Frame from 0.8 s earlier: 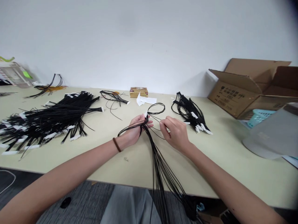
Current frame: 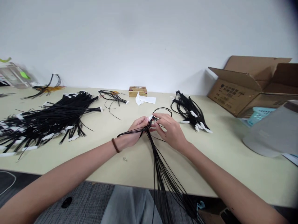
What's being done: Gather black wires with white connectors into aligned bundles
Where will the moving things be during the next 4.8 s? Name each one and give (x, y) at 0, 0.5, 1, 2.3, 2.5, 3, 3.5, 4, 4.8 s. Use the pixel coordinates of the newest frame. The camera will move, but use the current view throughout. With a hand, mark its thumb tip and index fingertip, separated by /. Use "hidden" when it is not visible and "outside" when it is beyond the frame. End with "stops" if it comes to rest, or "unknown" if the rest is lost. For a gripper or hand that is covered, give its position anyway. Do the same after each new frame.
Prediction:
left hand: (151, 119)/(152, 123) (150, 119)/(153, 123) (147, 117)/(148, 120) (150, 119)/(150, 121) (150, 118)/(151, 121) (144, 116)/(145, 117) (144, 118)/(143, 118) (146, 115)/(147, 120) (147, 116)/(151, 120)
right hand: (155, 124)/(155, 127) (156, 124)/(155, 127) (175, 111)/(173, 109) (154, 127)/(152, 128) (154, 126)/(152, 126) (159, 117)/(155, 116) (203, 96)/(197, 99) (159, 121)/(160, 122) (159, 122)/(160, 125)

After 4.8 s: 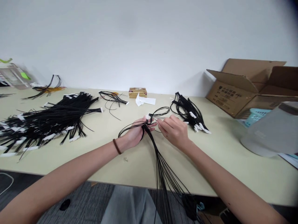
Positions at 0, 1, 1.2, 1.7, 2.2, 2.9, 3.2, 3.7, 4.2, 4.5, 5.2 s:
left hand: (148, 117)/(152, 121) (150, 117)/(152, 122) (150, 117)/(152, 122) (151, 120)/(155, 123) (152, 121)/(156, 123) (151, 120)/(152, 123) (148, 120)/(149, 120) (147, 118)/(149, 120) (145, 117)/(146, 120) (147, 116)/(150, 119) (148, 116)/(150, 120)
right hand: (160, 123)/(161, 126) (159, 124)/(158, 126) (159, 124)/(159, 126) (157, 124)/(157, 126) (157, 124)/(156, 127) (174, 114)/(171, 111) (154, 133)/(147, 135) (162, 118)/(157, 118) (194, 101)/(190, 101) (157, 123)/(157, 125) (158, 123)/(159, 128)

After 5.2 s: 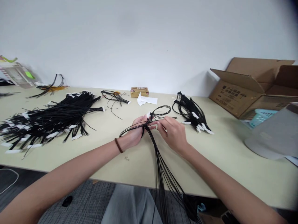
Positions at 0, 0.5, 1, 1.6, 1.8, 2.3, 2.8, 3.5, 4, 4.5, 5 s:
left hand: (149, 115)/(152, 119) (149, 115)/(152, 120) (154, 118)/(153, 124) (153, 118)/(157, 122) (151, 118)/(153, 121) (151, 119)/(152, 121) (153, 120)/(152, 121) (147, 116)/(150, 118) stops
right hand: (159, 122)/(160, 127) (160, 123)/(161, 128) (158, 123)/(159, 126) (158, 123)/(158, 124) (171, 116)/(170, 112) (174, 115)/(171, 110) (157, 130)/(150, 132) (178, 110)/(175, 111) (168, 119)/(165, 117) (161, 125)/(161, 126) (162, 123)/(162, 124)

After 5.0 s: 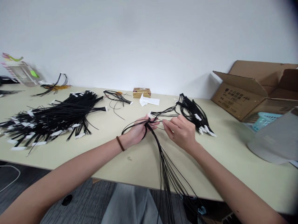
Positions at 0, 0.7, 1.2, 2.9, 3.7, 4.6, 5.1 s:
left hand: (151, 115)/(153, 120) (152, 115)/(155, 119) (157, 120)/(158, 125) (149, 115)/(153, 119) (154, 115)/(154, 120) (158, 120)/(156, 126) (156, 120)/(158, 124)
right hand: (165, 123)/(165, 124) (167, 123)/(163, 122) (161, 126)/(160, 129) (202, 102)/(198, 101) (163, 123)/(164, 129) (162, 124)/(162, 126) (162, 123)/(163, 125)

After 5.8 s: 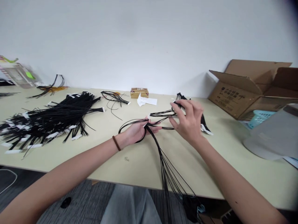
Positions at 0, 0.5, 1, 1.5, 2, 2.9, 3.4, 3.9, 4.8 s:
left hand: (151, 120)/(152, 122) (152, 119)/(152, 122) (153, 119)/(152, 122) (152, 119)/(151, 123) (151, 118)/(151, 122) (146, 116)/(146, 118) (149, 116)/(152, 120) (150, 116)/(153, 121) (152, 117)/(154, 121)
right hand: (172, 116)/(169, 109) (158, 127)/(155, 130) (157, 127)/(155, 129) (157, 127)/(155, 129) (156, 127)/(153, 129) (207, 98)/(200, 100) (159, 123)/(162, 127) (161, 122)/(160, 125) (161, 122)/(159, 125)

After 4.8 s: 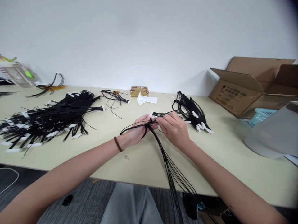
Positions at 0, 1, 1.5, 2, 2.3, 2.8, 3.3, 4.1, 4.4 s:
left hand: (152, 116)/(154, 120) (150, 118)/(150, 119) (149, 117)/(150, 118) (145, 114)/(147, 117) (149, 114)/(151, 118) (149, 114)/(151, 117) (150, 115)/(150, 119) (153, 118)/(152, 124) (150, 116)/(151, 119)
right hand: (161, 121)/(160, 123) (156, 130)/(151, 132) (158, 124)/(152, 122) unknown

